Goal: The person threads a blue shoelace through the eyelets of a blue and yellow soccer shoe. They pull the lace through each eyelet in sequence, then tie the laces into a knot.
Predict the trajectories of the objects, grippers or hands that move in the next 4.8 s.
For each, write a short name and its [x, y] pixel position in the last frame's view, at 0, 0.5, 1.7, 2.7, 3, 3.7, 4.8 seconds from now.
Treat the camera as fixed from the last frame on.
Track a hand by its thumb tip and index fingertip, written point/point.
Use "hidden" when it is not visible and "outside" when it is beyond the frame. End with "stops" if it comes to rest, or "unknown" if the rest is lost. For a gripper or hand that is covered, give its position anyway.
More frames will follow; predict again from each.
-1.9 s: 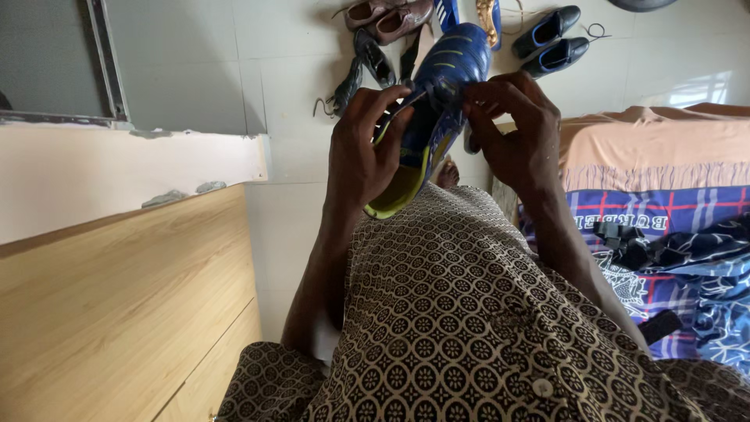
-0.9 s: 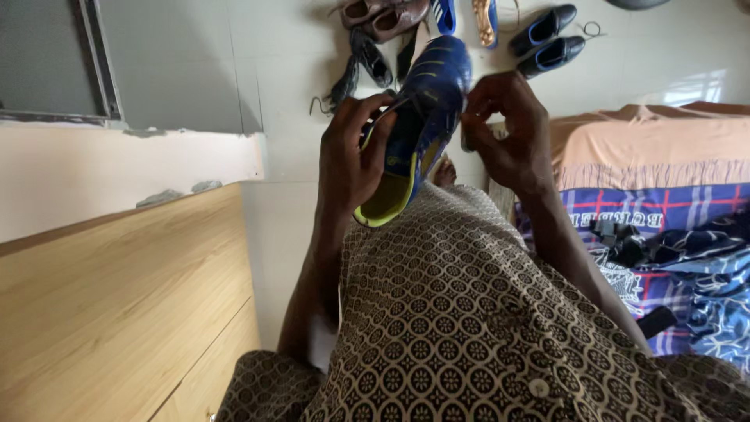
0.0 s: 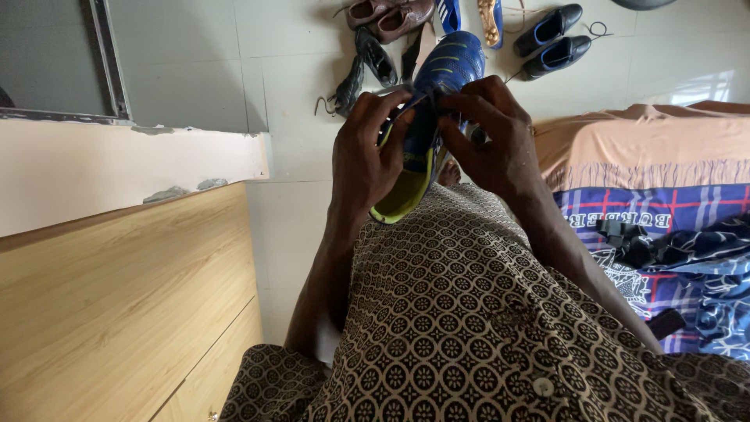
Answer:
blue and yellow soccer shoe: [430, 121] [430, 128] [450, 138] [449, 113] [447, 114] [444, 113] [444, 135]
blue shoelace: [424, 98] [431, 108] [431, 110] [428, 112] [426, 112] [441, 107] [449, 121]
left hand: [407, 114]/[407, 88] [411, 120]/[413, 98] [420, 143]/[438, 117] [401, 112]/[413, 94] [413, 115]/[411, 84] [412, 127]/[416, 88] [419, 143]/[415, 105]
right hand: [444, 124]/[444, 103] [451, 118]/[451, 117] [464, 119]/[463, 122] [500, 87]/[520, 61] [486, 96]/[490, 66] [467, 109]/[468, 103] [473, 117]/[473, 119]

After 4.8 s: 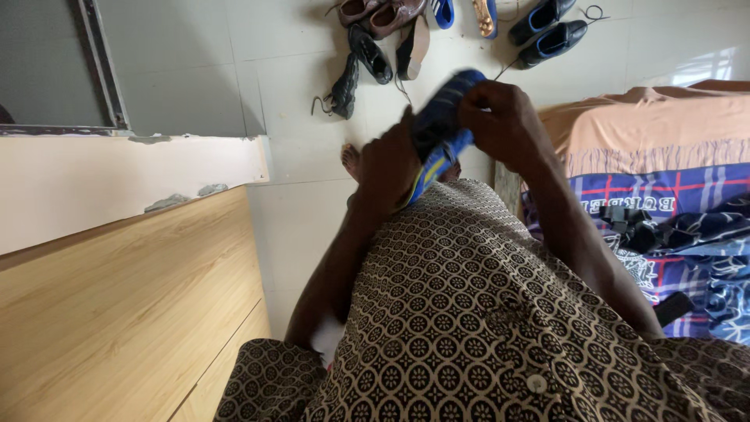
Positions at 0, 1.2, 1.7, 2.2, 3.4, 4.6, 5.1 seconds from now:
blue and yellow soccer shoe: [437, 131] [424, 122] [423, 116] [426, 121] [431, 127] [429, 143] [439, 133]
blue shoelace: [441, 117] [428, 108] [421, 112] [421, 120] [430, 116] [436, 133] [448, 123]
left hand: [413, 141]/[406, 103] [399, 134]/[391, 98] [403, 133]/[389, 94] [409, 140]/[393, 101] [410, 134]/[405, 99] stops
right hand: [464, 112]/[464, 114] [451, 109]/[445, 100] [429, 118]/[431, 103] [433, 115]/[437, 110] [442, 106]/[443, 109] [458, 135]/[462, 125] [478, 139]/[479, 126]

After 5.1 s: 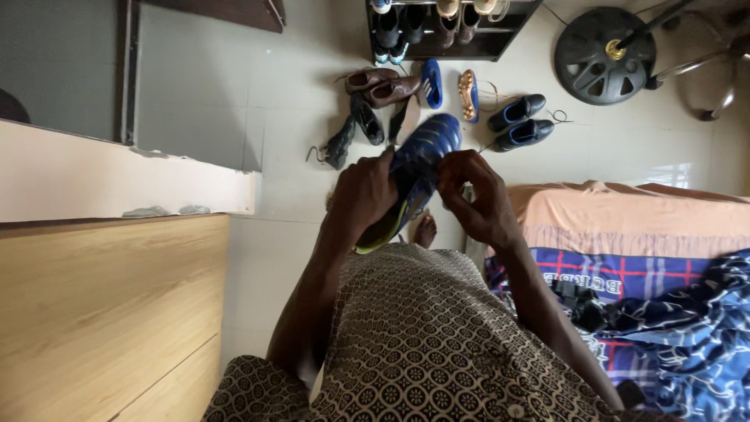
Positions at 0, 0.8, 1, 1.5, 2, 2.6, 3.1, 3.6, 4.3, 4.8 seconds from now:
blue and yellow soccer shoe: [412, 179] [426, 192] [426, 195] [423, 188] [428, 198] [436, 200] [420, 186] [420, 185] [421, 173] [424, 169]
blue shoelace: [420, 171] [435, 186] [432, 186] [418, 184] [423, 195] [425, 197] [418, 174] [417, 174] [424, 169] [428, 171]
left hand: [388, 177]/[390, 149] [408, 191]/[412, 156] [404, 196]/[408, 165] [414, 195]/[401, 161] [414, 202]/[407, 167] [424, 199]/[421, 167] [398, 177]/[401, 157] [397, 180]/[401, 156] [399, 175]/[402, 149] [401, 175]/[400, 152]
right hand: [443, 188]/[444, 178] [458, 184]/[455, 182] [460, 178]/[466, 165] [423, 192]/[423, 186] [421, 216]/[428, 216] [427, 211]/[428, 206] [441, 206]/[447, 192] [441, 204]/[446, 196] stops

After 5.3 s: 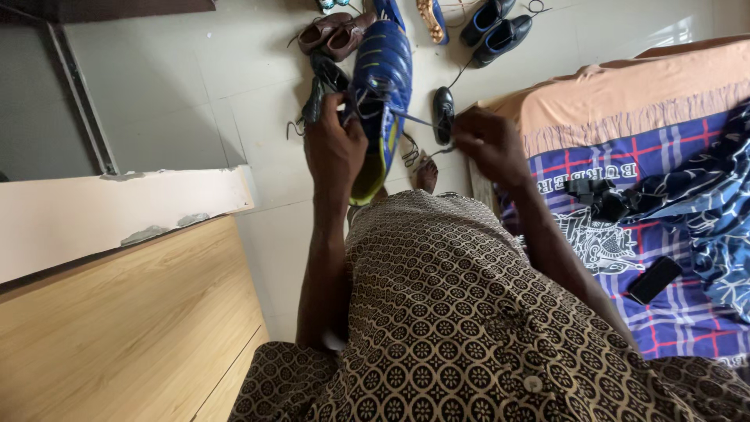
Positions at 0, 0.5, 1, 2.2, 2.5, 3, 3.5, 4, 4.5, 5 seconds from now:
blue and yellow soccer shoe: [379, 109] [381, 110] [401, 118] [412, 139] [408, 141] [405, 142] [407, 139] [411, 141] [415, 148] [412, 155]
blue shoelace: [401, 114] [404, 112] [394, 116] [408, 126] [404, 128] [407, 132] [421, 134] [423, 138] [423, 135] [432, 154]
left hand: [350, 118]/[345, 97] [352, 115]/[347, 95] [383, 125]/[378, 106] [389, 142]/[396, 115] [382, 136]/[387, 110] [383, 140]/[388, 110] [380, 138]/[388, 109] [390, 136]/[400, 113] [389, 139]/[406, 112] [398, 144]/[409, 121]
right hand: [454, 138]/[451, 135] [460, 129]/[461, 126] [401, 138]/[405, 121] [427, 135]/[427, 127] [439, 150]/[438, 142] [427, 137]/[427, 133] [425, 156]/[436, 139] [452, 139]/[450, 136] [433, 138]/[423, 130] [440, 137]/[435, 132]

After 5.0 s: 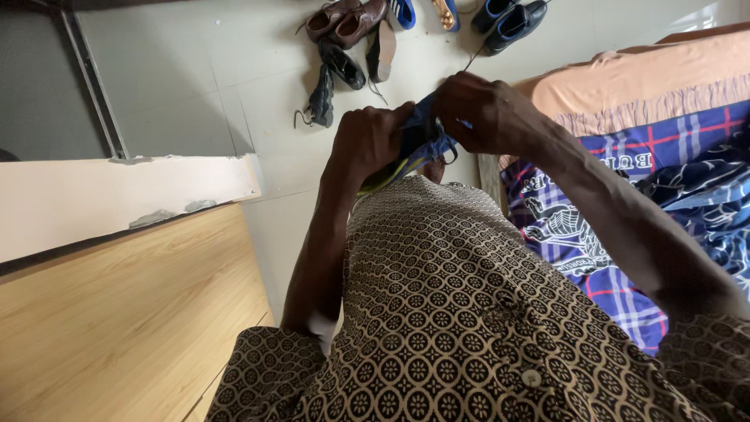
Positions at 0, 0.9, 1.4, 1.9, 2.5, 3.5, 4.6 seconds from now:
blue and yellow soccer shoe: [416, 138] [422, 141] [414, 138] [401, 139] [399, 138] [397, 113] [401, 111]
blue shoelace: [436, 136] [441, 130] [436, 130] [423, 130] [413, 116] [379, 111] [382, 107]
left hand: [402, 127]/[413, 103] [406, 131]/[417, 115] [397, 121]/[411, 103] [385, 128]/[400, 106] [385, 123]/[390, 105] [382, 115]/[362, 109] [378, 101]/[373, 99]
right hand: [444, 119]/[439, 114] [472, 79]/[473, 76] [451, 115]/[434, 113] [430, 118]/[423, 112] [422, 102]/[420, 93] [426, 82]/[425, 64] [435, 73]/[435, 54]

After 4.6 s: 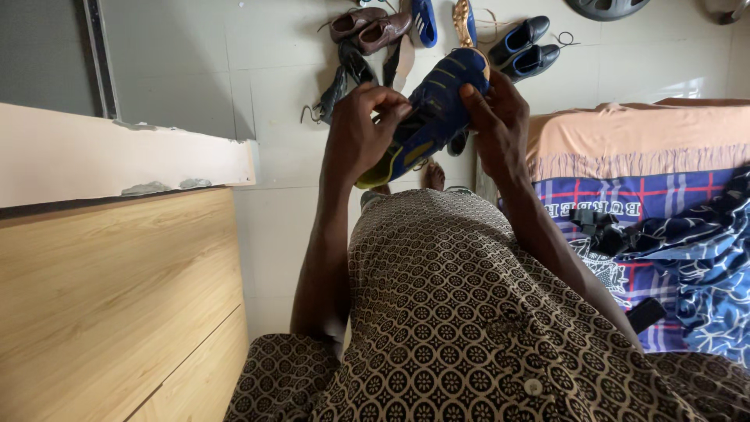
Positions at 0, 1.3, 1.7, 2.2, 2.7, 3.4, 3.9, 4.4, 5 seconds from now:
blue and yellow soccer shoe: [428, 120] [422, 132] [425, 134] [432, 133] [434, 125] [438, 119] [437, 118] [435, 117] [451, 109]
blue shoelace: [410, 113] [400, 119] [401, 119] [402, 121] [395, 114] [383, 101] [377, 101] [408, 94] [404, 95]
left hand: [409, 106]/[403, 103] [390, 112]/[396, 114] [395, 109]/[390, 112] [380, 121]/[367, 119] [351, 122]/[349, 123] [292, 95]/[305, 98] [281, 104]/[276, 99] [360, 104]/[351, 115] [419, 116]/[421, 117]
right hand: [469, 88]/[469, 70] [468, 93]/[465, 74] [473, 89]/[468, 74] [478, 89]/[474, 75] [483, 83]/[479, 70] [490, 80]/[486, 70] [491, 79]/[485, 68] [489, 79]/[484, 68] [495, 80]/[492, 65]

